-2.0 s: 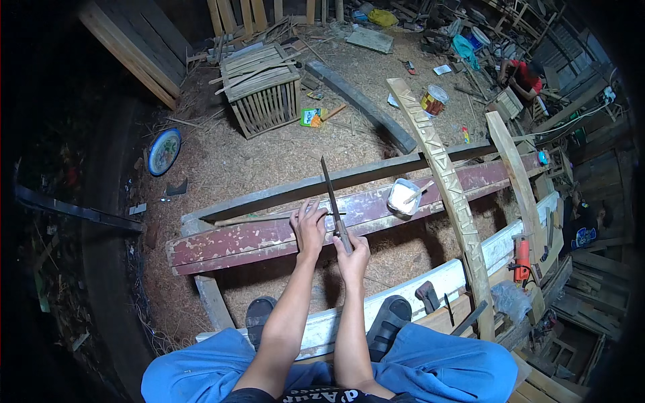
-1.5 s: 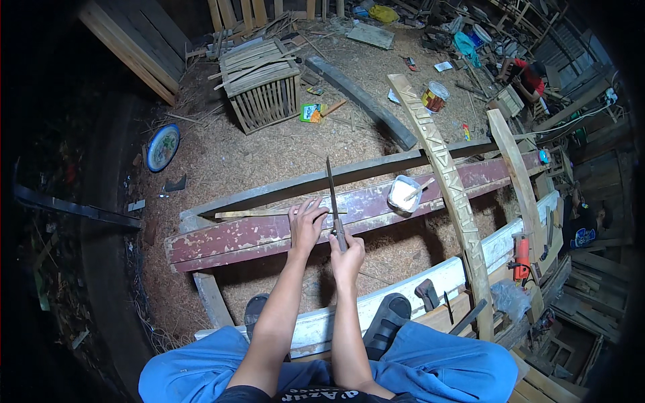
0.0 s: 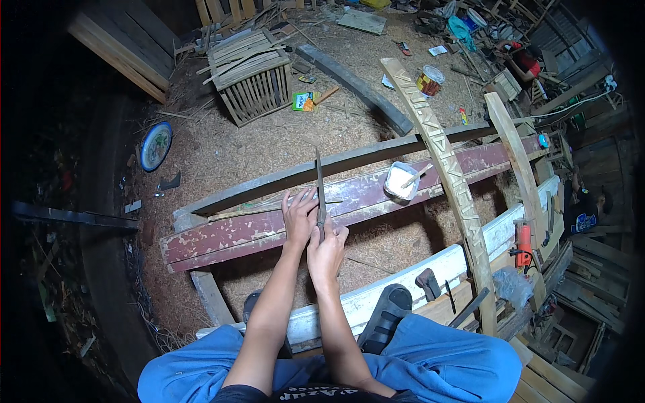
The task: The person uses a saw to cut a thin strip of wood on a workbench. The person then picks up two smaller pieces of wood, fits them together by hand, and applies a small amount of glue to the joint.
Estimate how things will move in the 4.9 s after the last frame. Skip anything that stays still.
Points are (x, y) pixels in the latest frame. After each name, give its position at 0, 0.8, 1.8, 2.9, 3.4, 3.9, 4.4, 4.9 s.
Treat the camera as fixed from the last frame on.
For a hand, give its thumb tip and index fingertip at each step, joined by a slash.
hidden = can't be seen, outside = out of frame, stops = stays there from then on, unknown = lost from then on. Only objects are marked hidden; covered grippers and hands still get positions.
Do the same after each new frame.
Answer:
right hand: (317, 226)/(330, 212) (318, 232)/(330, 218) stops

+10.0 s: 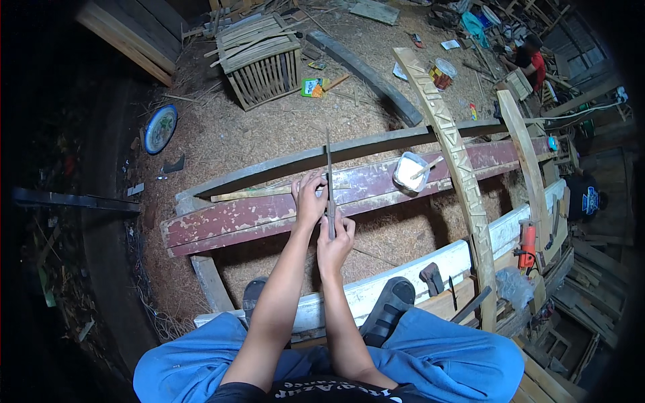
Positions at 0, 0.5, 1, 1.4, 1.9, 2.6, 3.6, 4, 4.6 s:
hand saw with narrow blade: (331, 184) (330, 184) (331, 191) (330, 190) (330, 187) (334, 186) (336, 186) (336, 181) (340, 211)
right hand: (326, 216)/(336, 207) (326, 217)/(337, 206) (326, 224)/(337, 213) (327, 225)/(337, 214) (327, 221)/(337, 211) (334, 220)/(344, 210) (336, 217)/(347, 206) (336, 214)/(349, 204) (338, 246)/(348, 235)

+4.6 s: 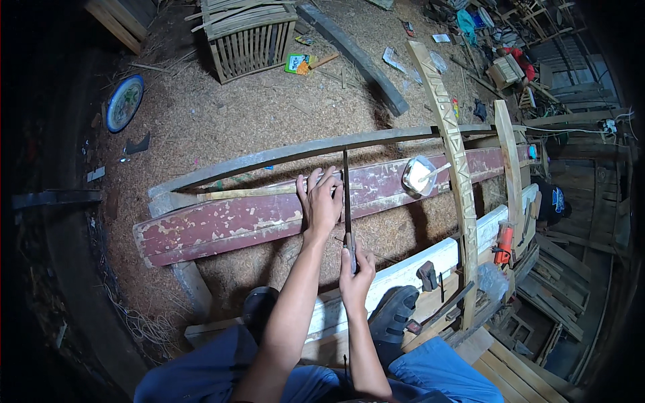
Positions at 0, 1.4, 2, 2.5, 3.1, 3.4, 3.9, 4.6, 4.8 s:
hand saw with narrow blade: (348, 212) (345, 205) (349, 176) (356, 196) (355, 186) (353, 206) (353, 189) (350, 199) (352, 209)
left hand: (339, 185)/(338, 183) (336, 185)/(334, 183) (339, 184)/(338, 182) (346, 196)/(341, 196) (344, 190)/(341, 186) (345, 189)/(340, 187) (344, 189)/(339, 186) (342, 189)/(339, 184) (344, 184)/(341, 183)
right hand: (347, 249)/(356, 236) (345, 241)/(353, 227) (349, 214)/(357, 204) (351, 230)/(361, 216) (352, 234)/(359, 223) (352, 240)/(359, 228) (350, 230)/(359, 218) (350, 240)/(359, 229) (350, 249)/(359, 239)

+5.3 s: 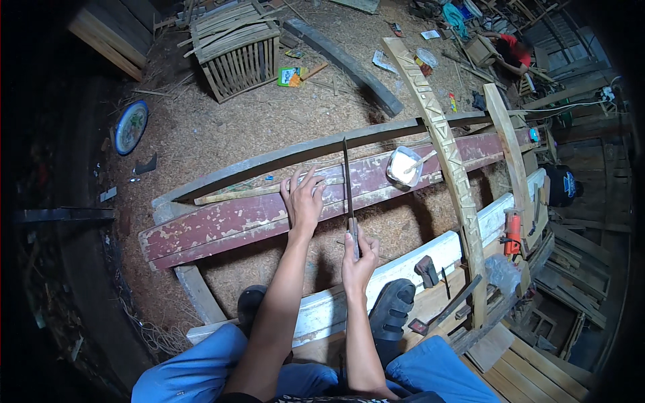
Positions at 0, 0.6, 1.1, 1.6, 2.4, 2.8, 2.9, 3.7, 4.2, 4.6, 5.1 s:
hand saw with narrow blade: (350, 198) (343, 187) (341, 179) (340, 180) (342, 179) (345, 182) (344, 178) (323, 182) (325, 186) (325, 198) (321, 185)
left hand: (321, 184)/(321, 177) (315, 192)/(314, 189) (313, 188)/(313, 183) (313, 182)/(310, 177) (312, 176)/(313, 174) (314, 181)/(313, 176) (315, 181)/(314, 176) (308, 159)/(299, 138) (308, 170)/(297, 139) stops
right hand: (349, 235)/(358, 224) (339, 220)/(349, 212) (338, 212)/(348, 204) (337, 212)/(346, 205) (338, 214)/(345, 204) (344, 212)/(348, 207) (342, 211)/(346, 205) (327, 217)/(335, 207) (328, 225)/(334, 215) (332, 236)/(336, 227) (330, 229)/(337, 218)

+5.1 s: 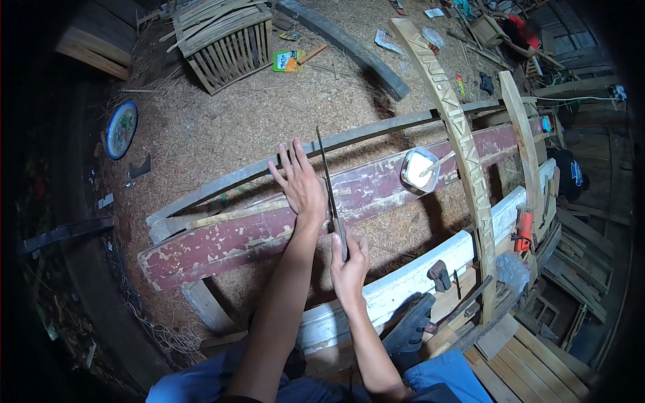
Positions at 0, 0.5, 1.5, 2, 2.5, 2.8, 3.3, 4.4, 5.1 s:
hand saw with narrow blade: (330, 193) (334, 205) (333, 202) (339, 221) (331, 188) (342, 226) (343, 235) (329, 168) (343, 222)
right hand: (341, 243)/(348, 230) (342, 249)/(350, 236) (342, 248)/(349, 235) (347, 255)/(351, 245) (341, 237)/(349, 227) (347, 265)/(354, 256) (351, 272)/(358, 262) (343, 205)/(349, 197) (358, 260)/(362, 251)

